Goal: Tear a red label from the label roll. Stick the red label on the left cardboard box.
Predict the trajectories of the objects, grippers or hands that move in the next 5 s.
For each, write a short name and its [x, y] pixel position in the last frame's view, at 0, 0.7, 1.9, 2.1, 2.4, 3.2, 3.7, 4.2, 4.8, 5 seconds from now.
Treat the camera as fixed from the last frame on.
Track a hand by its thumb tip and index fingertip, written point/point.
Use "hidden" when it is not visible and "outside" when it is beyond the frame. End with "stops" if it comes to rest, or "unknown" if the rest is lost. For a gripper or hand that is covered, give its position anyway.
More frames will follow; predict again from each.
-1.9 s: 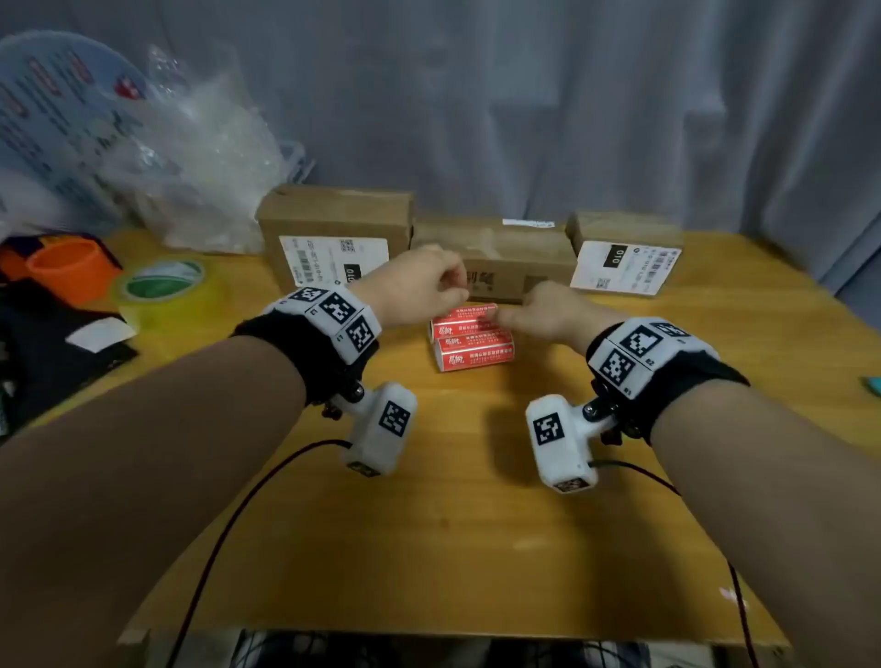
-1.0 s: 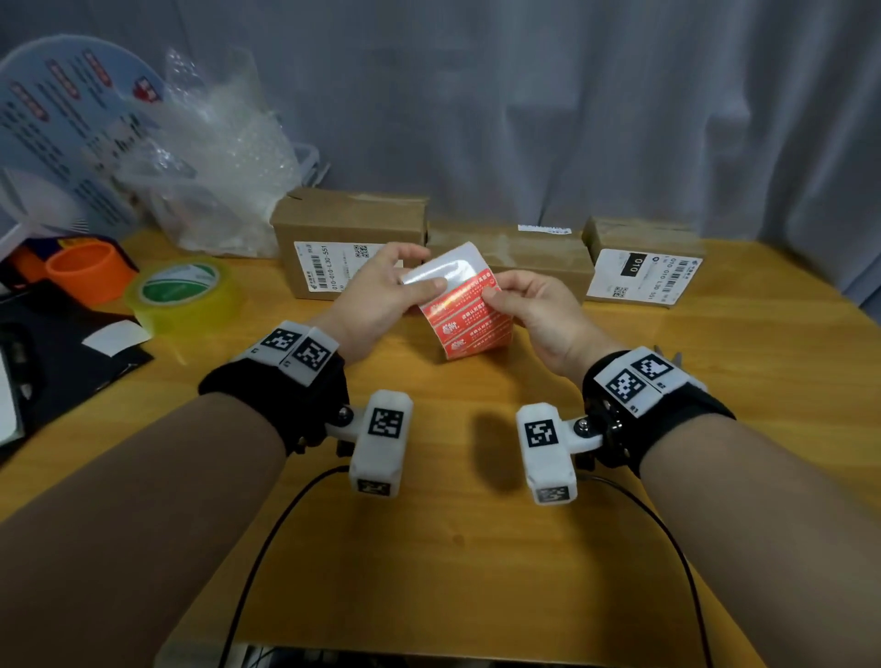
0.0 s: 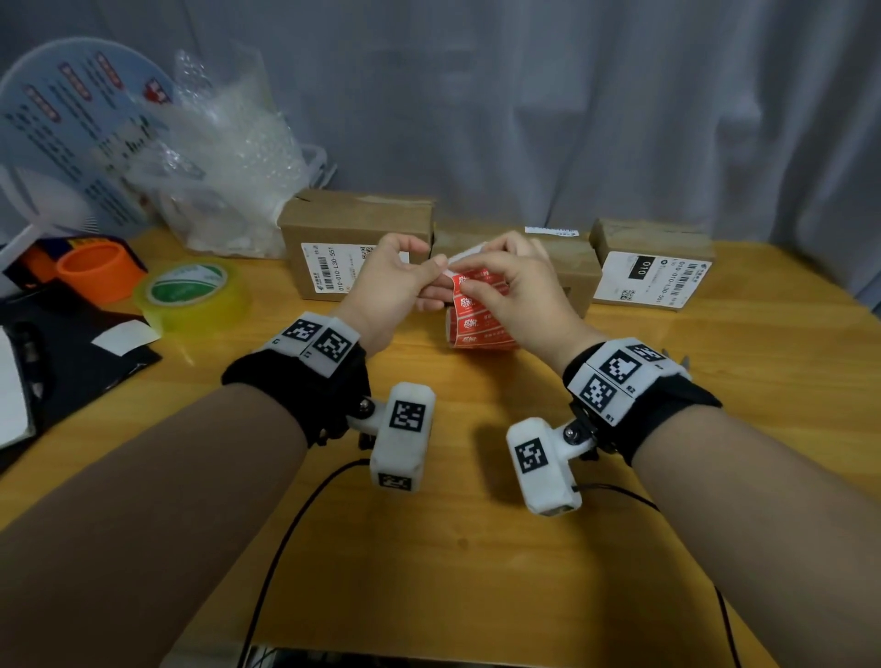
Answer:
red label roll: [479, 324] [482, 327] [486, 334] [484, 329] [483, 333] [486, 339] [481, 322] [482, 341] stops
red label sticker: [471, 282] [467, 282] [475, 292] [467, 290] [465, 292] [477, 305] [505, 272] [521, 254] [458, 222] [434, 162]
left hand: [445, 253]/[430, 246] [443, 272]/[424, 253] [447, 279]/[435, 275] [444, 271]/[430, 264] [448, 264]/[422, 256] [453, 274]/[426, 258] [432, 285]/[408, 265] [473, 259]/[455, 243] [449, 210]/[440, 212] [419, 160]/[410, 158]
right hand: [459, 275]/[448, 259] [456, 281]/[447, 273] [465, 295]/[464, 294] [460, 287]/[451, 275] [460, 275]/[467, 287] [465, 290]/[468, 302] [525, 258]/[529, 265] [536, 236]/[538, 254] [458, 176]/[464, 202] [423, 170]/[433, 178]

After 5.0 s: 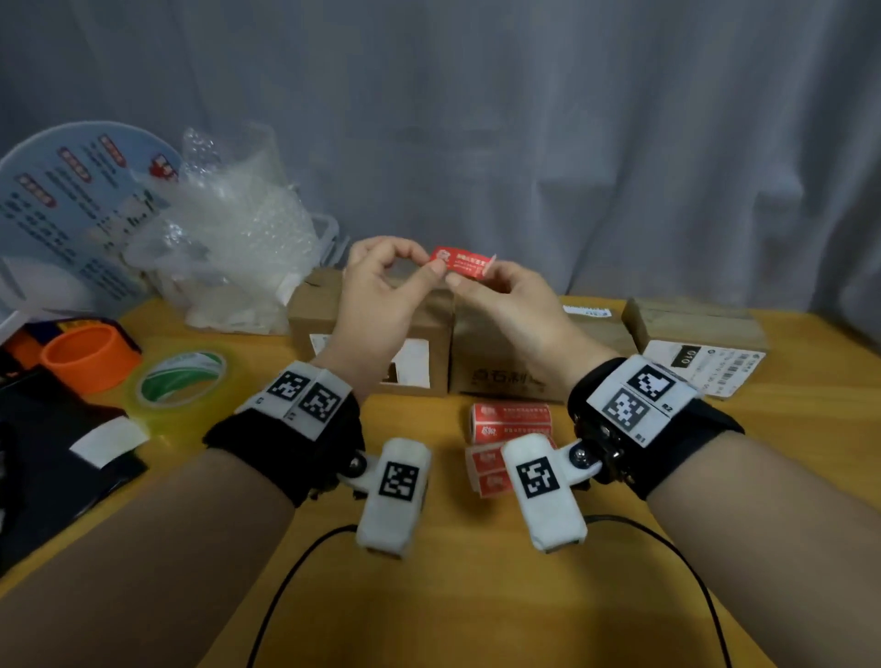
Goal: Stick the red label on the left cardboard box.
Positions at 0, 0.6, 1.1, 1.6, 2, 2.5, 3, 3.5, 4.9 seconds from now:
red label sticker: [463, 262] [415, 229] [414, 238] [389, 282] [387, 283] [383, 292] stops
left hand: [446, 261]/[436, 262] [398, 234]/[387, 235] [371, 270]/[363, 247] [364, 281]/[354, 269] [366, 282]/[355, 288] [362, 283]/[353, 290] [362, 283]/[352, 291] [361, 282]/[353, 290] [357, 287]/[357, 261]
right hand: [451, 271]/[459, 273] [423, 233]/[426, 241] [416, 227]/[420, 247] [371, 271]/[402, 286] [363, 279]/[396, 290] [360, 297]/[394, 301] [362, 301]/[391, 281] [388, 261]/[409, 262] [388, 307]/[376, 296]

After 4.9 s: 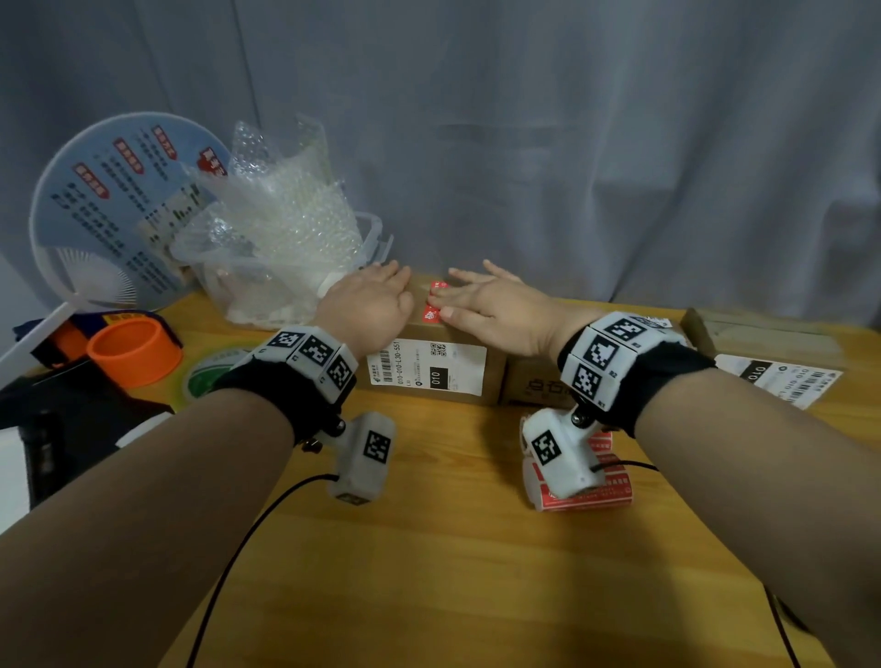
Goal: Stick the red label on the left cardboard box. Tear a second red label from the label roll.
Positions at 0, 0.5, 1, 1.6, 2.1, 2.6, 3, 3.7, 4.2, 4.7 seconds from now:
red label roll: [589, 485] [589, 485] [589, 485] [589, 485] [589, 485] [589, 485] [589, 485] [580, 444] [588, 431] [582, 444]
red label sticker: hidden hidden hidden hidden hidden hidden hidden [575, 405] [587, 383] [571, 386]
red label sticker: hidden hidden hidden hidden hidden hidden hidden [578, 432] [591, 409] hidden
left hand: [407, 286]/[406, 260] [411, 298]/[432, 283] [447, 311]/[452, 295] [433, 300]/[441, 312] [448, 308]/[447, 290] [480, 302]/[486, 295] [557, 413]/[556, 410] [549, 397]/[543, 382] [549, 372]/[542, 353] [544, 361]/[538, 353]
right hand: [442, 308]/[426, 297] [437, 318]/[430, 282] [438, 355]/[446, 269] [445, 351]/[462, 270] [444, 349]/[460, 270] [517, 343]/[528, 271] [601, 466]/[622, 455] [593, 406]/[592, 385] [606, 363]/[627, 353] [566, 373]/[561, 365]

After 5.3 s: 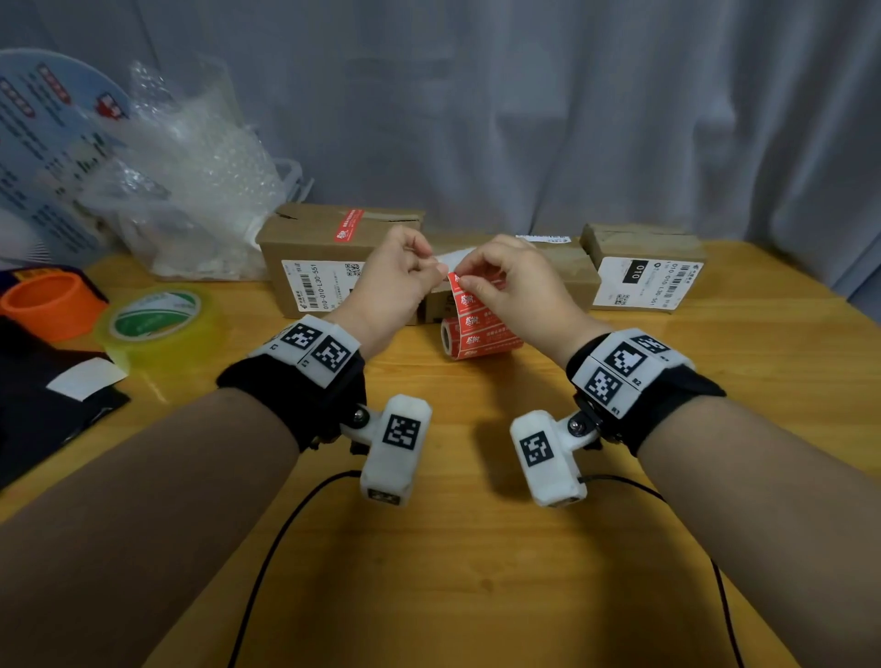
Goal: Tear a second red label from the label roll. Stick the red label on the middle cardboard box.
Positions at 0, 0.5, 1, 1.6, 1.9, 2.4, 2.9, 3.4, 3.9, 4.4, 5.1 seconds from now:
red label roll: [480, 332] [483, 327] [485, 329] [486, 336] [486, 337] [487, 335] [485, 317] [479, 312] [481, 360] stops
red label sticker: [465, 284] [470, 276] [473, 283] [476, 293] [475, 295] [472, 288] [491, 268] [542, 229] [539, 265] [512, 278] [537, 185]
left hand: [448, 261]/[435, 250] [452, 265]/[429, 248] [452, 265]/[433, 254] [457, 276]/[441, 265] [459, 277]/[445, 265] [456, 271]/[440, 262] [441, 274]/[429, 256] [441, 294]/[433, 283] [450, 338]/[436, 324] [517, 270]/[499, 263] [514, 202]/[517, 202]
right hand: [460, 275]/[455, 272] [468, 268]/[450, 255] [471, 275]/[455, 266] [472, 295]/[468, 288] [475, 295]/[475, 285] [470, 285]/[459, 275] [493, 258]/[481, 258] [558, 214]/[557, 206] [537, 265]/[546, 239] [510, 299]/[495, 248] [548, 180]/[551, 180]

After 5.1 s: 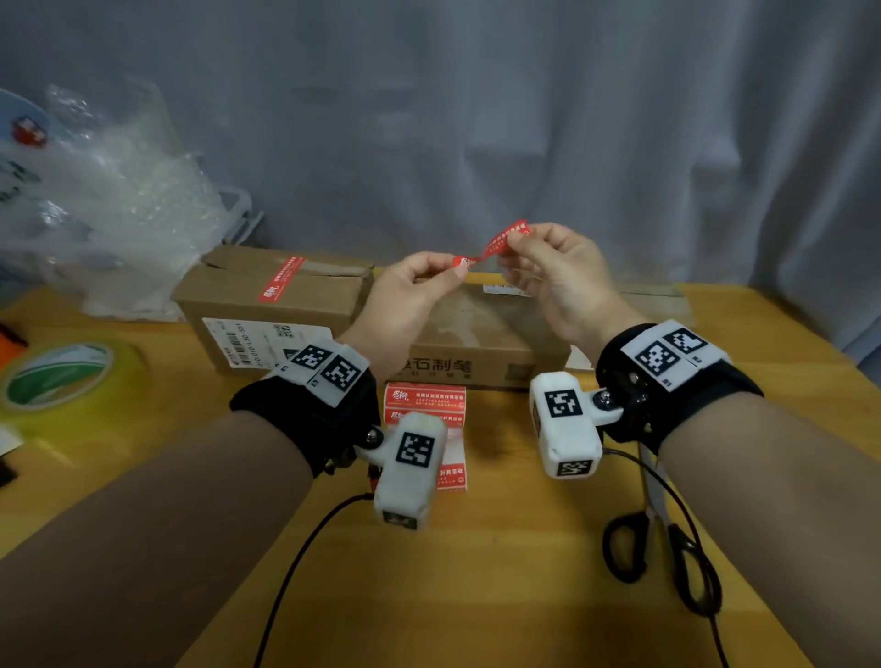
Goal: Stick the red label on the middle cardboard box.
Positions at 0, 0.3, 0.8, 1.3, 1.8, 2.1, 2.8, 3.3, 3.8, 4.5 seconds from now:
red label sticker: [494, 244] [500, 245] [477, 289] [463, 301] [462, 308] [461, 310] [462, 316] stops
left hand: [466, 264]/[471, 262] [462, 265]/[464, 253] [446, 323]/[445, 302] [443, 322]/[445, 295] [447, 324]/[457, 298] [451, 334]/[464, 324] [454, 333]/[461, 331] [451, 353]/[459, 326] [453, 356]/[448, 301] [437, 365]/[446, 301]
right hand: [508, 238]/[511, 238] [518, 235]/[525, 237] [478, 283]/[490, 269] [457, 296]/[465, 278] [455, 304]/[464, 288] [449, 314]/[462, 288] [449, 303]/[467, 304] [458, 287]/[462, 288] [462, 342]/[455, 317] [489, 372]/[451, 331]

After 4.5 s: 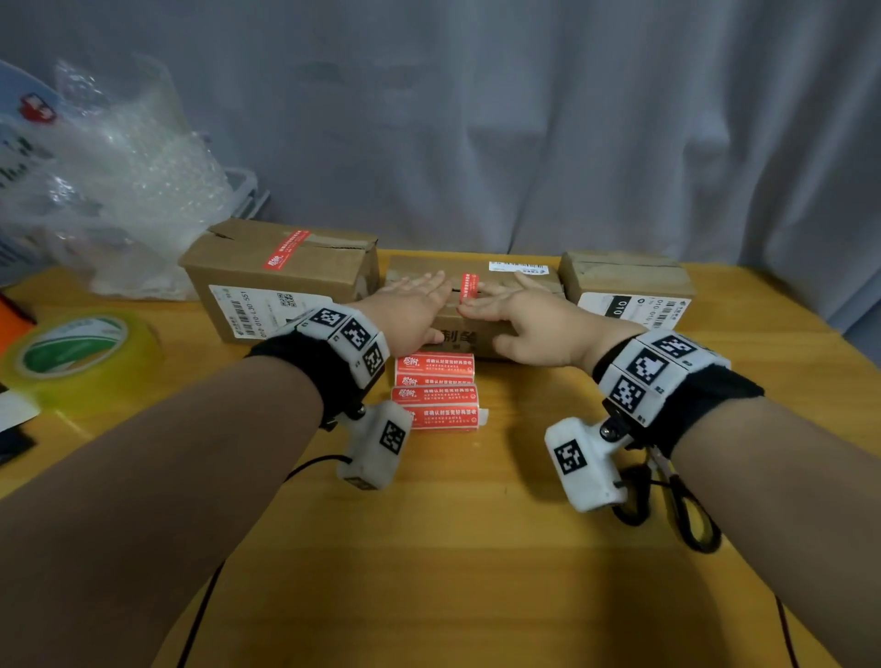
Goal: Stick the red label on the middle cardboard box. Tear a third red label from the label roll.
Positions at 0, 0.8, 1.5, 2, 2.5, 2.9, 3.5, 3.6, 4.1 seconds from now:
red label roll: [436, 394] [436, 394] [435, 365] [437, 357] [435, 365] stops
red label sticker: hidden hidden [434, 346] [438, 324] [435, 328] [428, 331] stops
left hand: [444, 335]/[451, 274] [433, 321]/[422, 315] [404, 350]/[400, 325] [407, 316]/[407, 298] [413, 309]/[409, 293] [412, 320]/[392, 296] [406, 310]/[379, 291] [406, 310]/[378, 290] [407, 305]/[397, 307]
right hand: [495, 338]/[457, 301] [481, 328]/[497, 348] [459, 352]/[461, 335] [439, 335]/[440, 303] [421, 327]/[416, 302] [421, 324]/[411, 300] [414, 337]/[408, 322] [414, 337]/[409, 318] [421, 335]/[411, 313]

